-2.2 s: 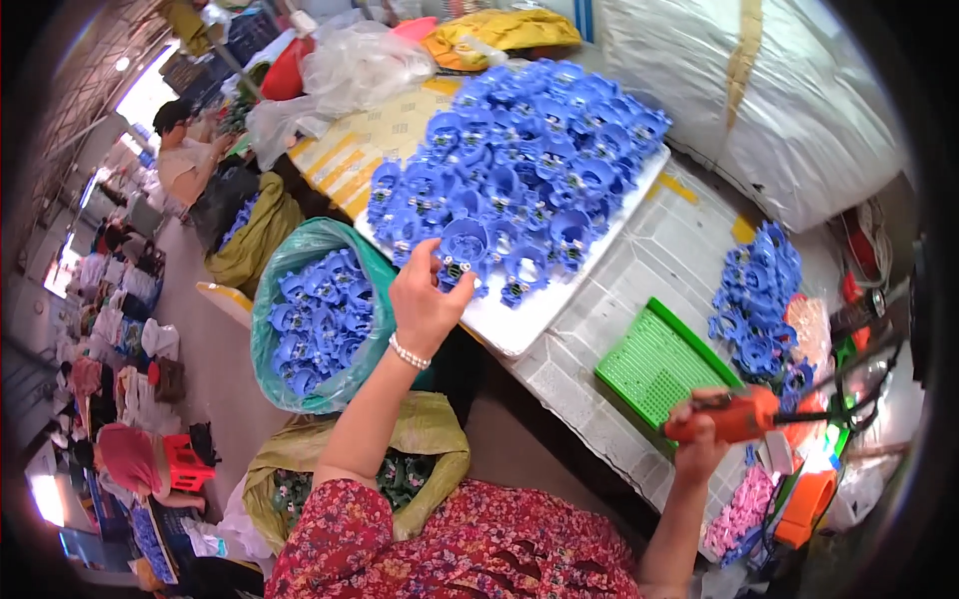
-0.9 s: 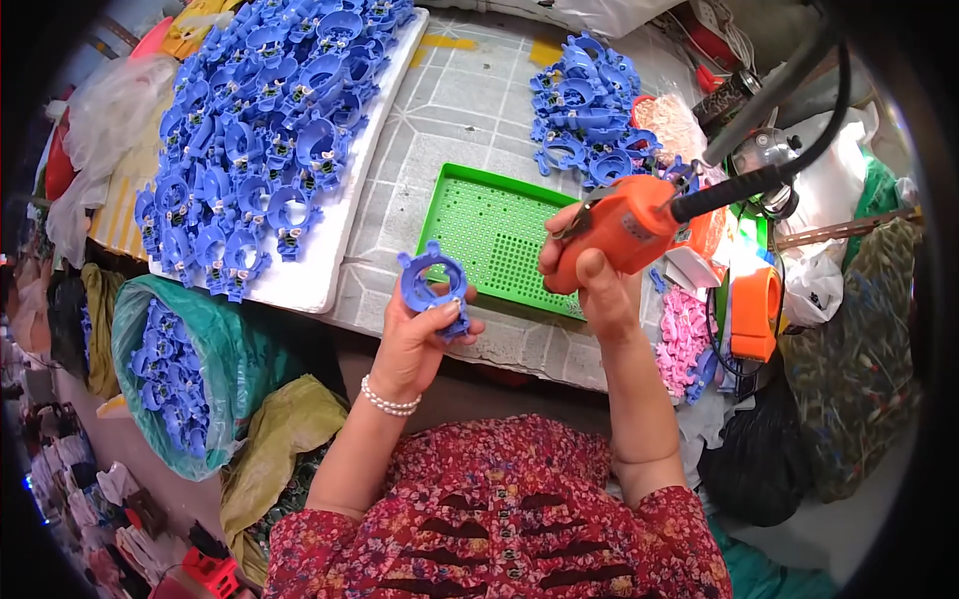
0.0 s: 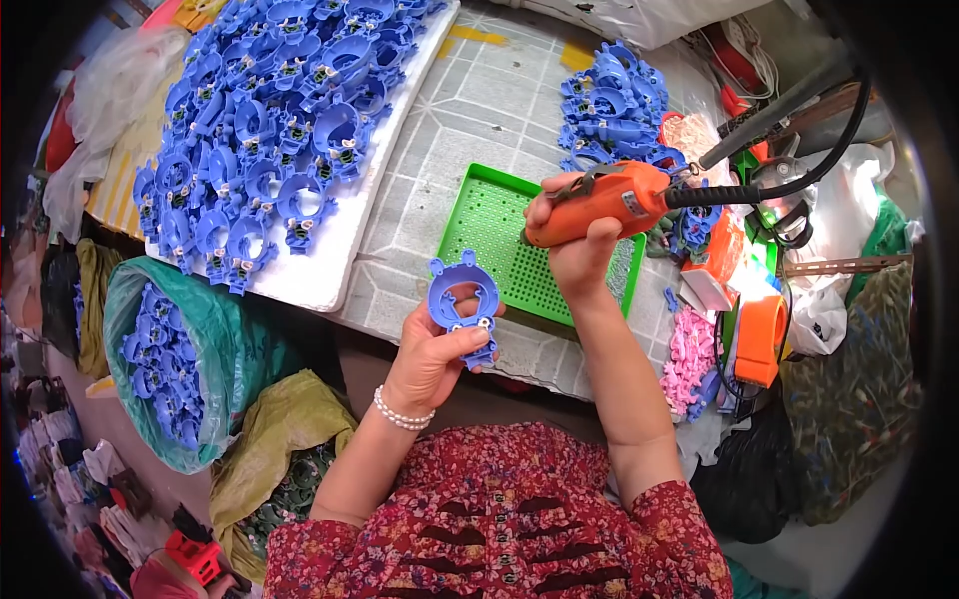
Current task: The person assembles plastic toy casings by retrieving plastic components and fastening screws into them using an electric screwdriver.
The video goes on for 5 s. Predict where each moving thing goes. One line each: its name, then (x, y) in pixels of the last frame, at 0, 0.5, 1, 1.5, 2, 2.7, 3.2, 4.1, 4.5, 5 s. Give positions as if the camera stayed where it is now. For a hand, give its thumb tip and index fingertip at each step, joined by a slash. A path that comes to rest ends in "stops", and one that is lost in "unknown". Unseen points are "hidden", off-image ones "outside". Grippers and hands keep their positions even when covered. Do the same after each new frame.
orange electric screwdriver: (602, 205) (599, 203) (614, 208) (678, 344) (661, 384) (650, 385) (606, 256) (596, 242) (617, 256) (631, 390)
blue plastic toy casing: (463, 302) (460, 304) (466, 303) (469, 304) (478, 310) (479, 313) (448, 298) (455, 299) (461, 298) (482, 298)
left hand: (484, 333)/(479, 287) (485, 333)/(480, 289) (490, 337)/(480, 286) (502, 328)/(480, 285) (513, 330)/(492, 287) (517, 331)/(498, 295) (483, 321)/(455, 281) (486, 328)/(459, 278) (494, 327)/(462, 278) (512, 327)/(482, 282)
right hand: (616, 233)/(550, 185) (612, 229)/(547, 186) (637, 239)/(557, 185) (739, 440)/(630, 297) (700, 468)/(596, 335) (709, 466)/(607, 348) (632, 292)/(550, 224) (617, 276)/(544, 217) (664, 301)/(567, 221) (697, 479)/(591, 346)

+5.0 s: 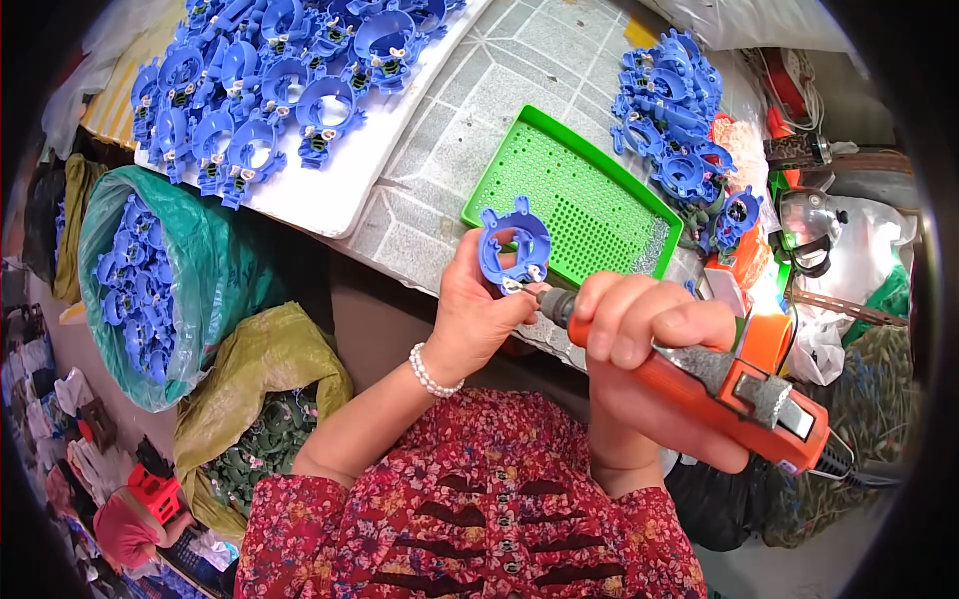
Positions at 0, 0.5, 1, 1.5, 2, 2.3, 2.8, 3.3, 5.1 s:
orange electric screwdriver: (707, 382) (684, 372) (710, 382) (695, 331) (688, 299) (689, 298) (687, 297) (686, 296) (694, 308)
blue plastic toy casing: (514, 250) (519, 253) (517, 248) (415, 214) (120, 278) (175, 271) (176, 274) (181, 285) hidden
left hand: (543, 287)/(516, 233) (552, 293)/(524, 233) (551, 282)/(521, 232) (456, 242)/(412, 187) (140, 268)/(116, 267) (191, 272)/(166, 268) (189, 288)/(160, 271) (195, 292)/(182, 280) (257, 203)/(224, 180)
right hand: (742, 482)/(685, 328) (687, 384)/(643, 320) (742, 476)/(684, 330) (738, 393)/(673, 272) (726, 348)/(658, 246) (724, 342)/(656, 245) unknown

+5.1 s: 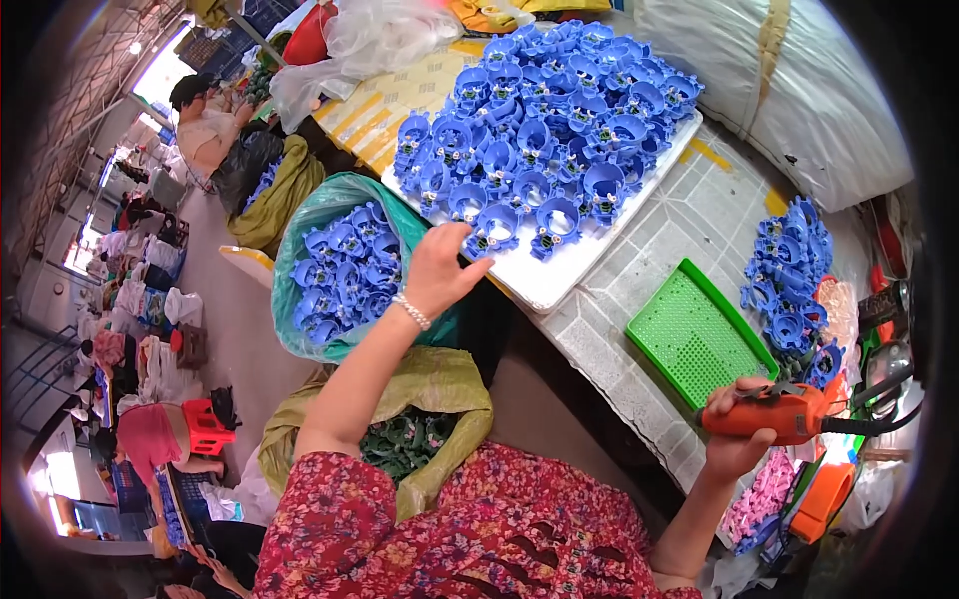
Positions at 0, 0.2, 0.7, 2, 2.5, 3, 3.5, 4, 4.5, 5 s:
orange electric screwdriver: (764, 413) (764, 417) (755, 369) (784, 373) (749, 358) (744, 354) (744, 351) (768, 380) (763, 426) (749, 436)
blue plastic toy casing: (493, 229) (495, 226) (582, 273) (632, 353) (628, 360) (628, 360) (631, 359) (635, 363) (641, 369) (640, 373)
left hand: (487, 262)/(469, 234) (495, 248)/(480, 227) (575, 298)/(555, 254) (632, 377)/(639, 345) (639, 386)/(640, 360) (639, 385)/(637, 352) (633, 381)/(638, 351) (640, 396)/(641, 355) (655, 398)/(648, 361) (658, 401)/(651, 371)
right hand: (774, 440)/(746, 380) (769, 444)/(741, 383) (714, 367)/(732, 348) (763, 382)/(751, 338) (751, 392)/(715, 327) (747, 385)/(712, 325) (748, 379)/(710, 327) (780, 424)/(734, 339) (765, 484)/(735, 387) (760, 495)/(723, 384)

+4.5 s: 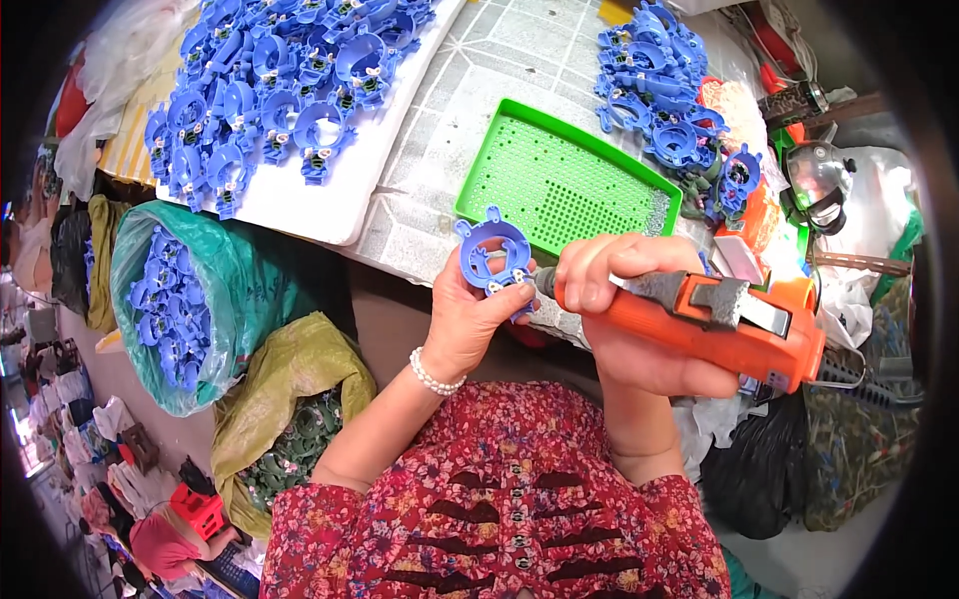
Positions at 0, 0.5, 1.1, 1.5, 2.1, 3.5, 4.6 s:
orange electric screwdriver: (697, 317) (677, 335) (683, 241) (639, 201) (634, 198) (650, 324) (678, 278)
blue plastic toy casing: (494, 258) (494, 265) (484, 253) (490, 253) (490, 254) (513, 253) (266, 241)
left hand: (528, 285)/(502, 241) (534, 287)/(510, 252) (514, 283)/(495, 240) (512, 282)/(489, 236) (511, 282)/(491, 236) (535, 283)/(508, 240) (291, 253)/(251, 227)
right hand: (724, 401)/(629, 265) (721, 414)/(608, 265) (729, 309)/(619, 198) (669, 244)/(583, 169) (658, 236)/(579, 169) (697, 414)/(588, 275) (737, 330)/(642, 219)

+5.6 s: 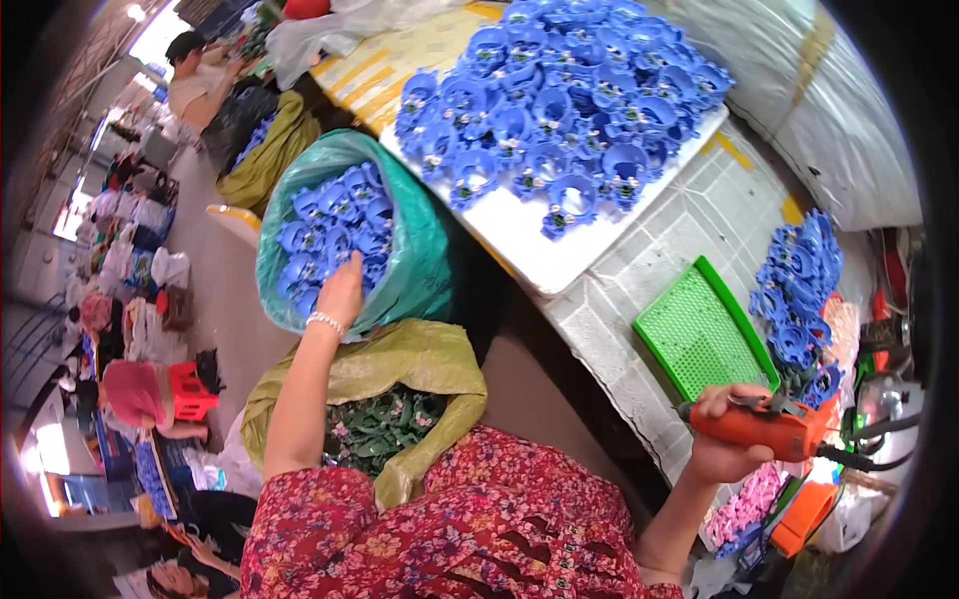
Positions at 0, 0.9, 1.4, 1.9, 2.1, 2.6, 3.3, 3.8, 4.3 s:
blue plastic toy casing: (569, 202) (569, 202) (569, 202) (569, 202) (569, 202) (569, 202) (561, 215) (555, 215) (575, 238)
left hand: (353, 285)/(355, 254) (382, 325)/(378, 317) (396, 331)/(392, 292) (382, 309)/(382, 303) (383, 311)/(384, 309) (550, 245)/(525, 209) (554, 237)/(526, 204) (548, 231)/(526, 218) (563, 257)/(553, 202)
right hand: (769, 465)/(744, 385) (777, 455)/(757, 380) (777, 444)/(753, 373) (768, 449)/(742, 381) stops

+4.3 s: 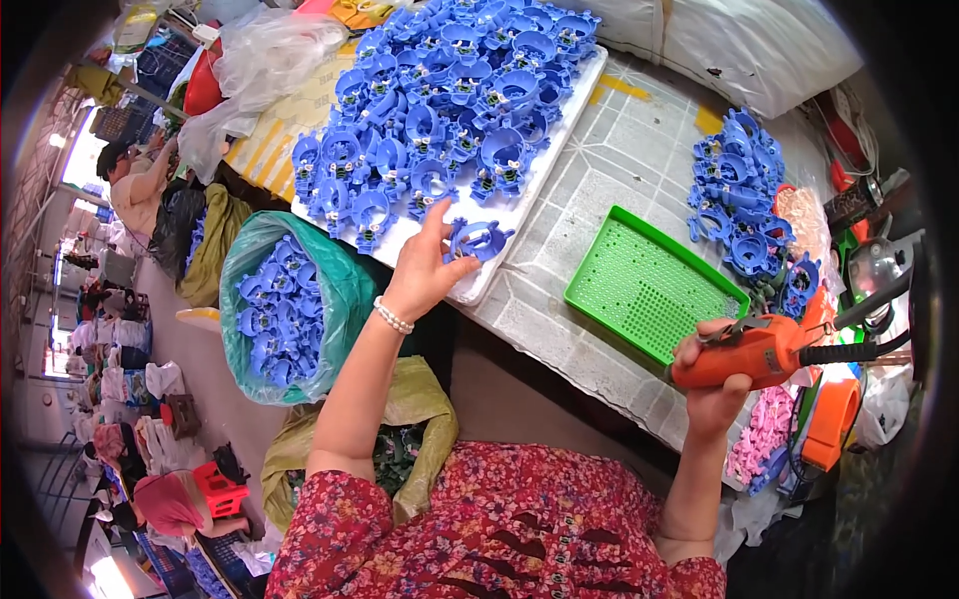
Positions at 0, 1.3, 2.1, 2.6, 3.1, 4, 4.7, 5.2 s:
orange electric screwdriver: (740, 355) (709, 278) (711, 276) (724, 371) (705, 381) (707, 319) (698, 313) (696, 310)
blue plastic toy casing: (477, 241) (576, 337) (574, 332) (580, 328) (585, 330) (565, 323) stops
left hand: (474, 262)/(450, 214) (590, 361)/(591, 326) (590, 361)/(589, 323) (603, 354)/(590, 317) (609, 354)/(592, 318) (588, 347)/(573, 306) (593, 353)/(578, 311) (593, 357)/(578, 313)
right hand: (745, 387)/(708, 324) (721, 306)/(669, 253) (728, 304)/(674, 249) (751, 448)/(691, 323) (720, 424)/(673, 340) (730, 360)/(665, 287) (719, 348)/(659, 283) (716, 345)/(657, 281)

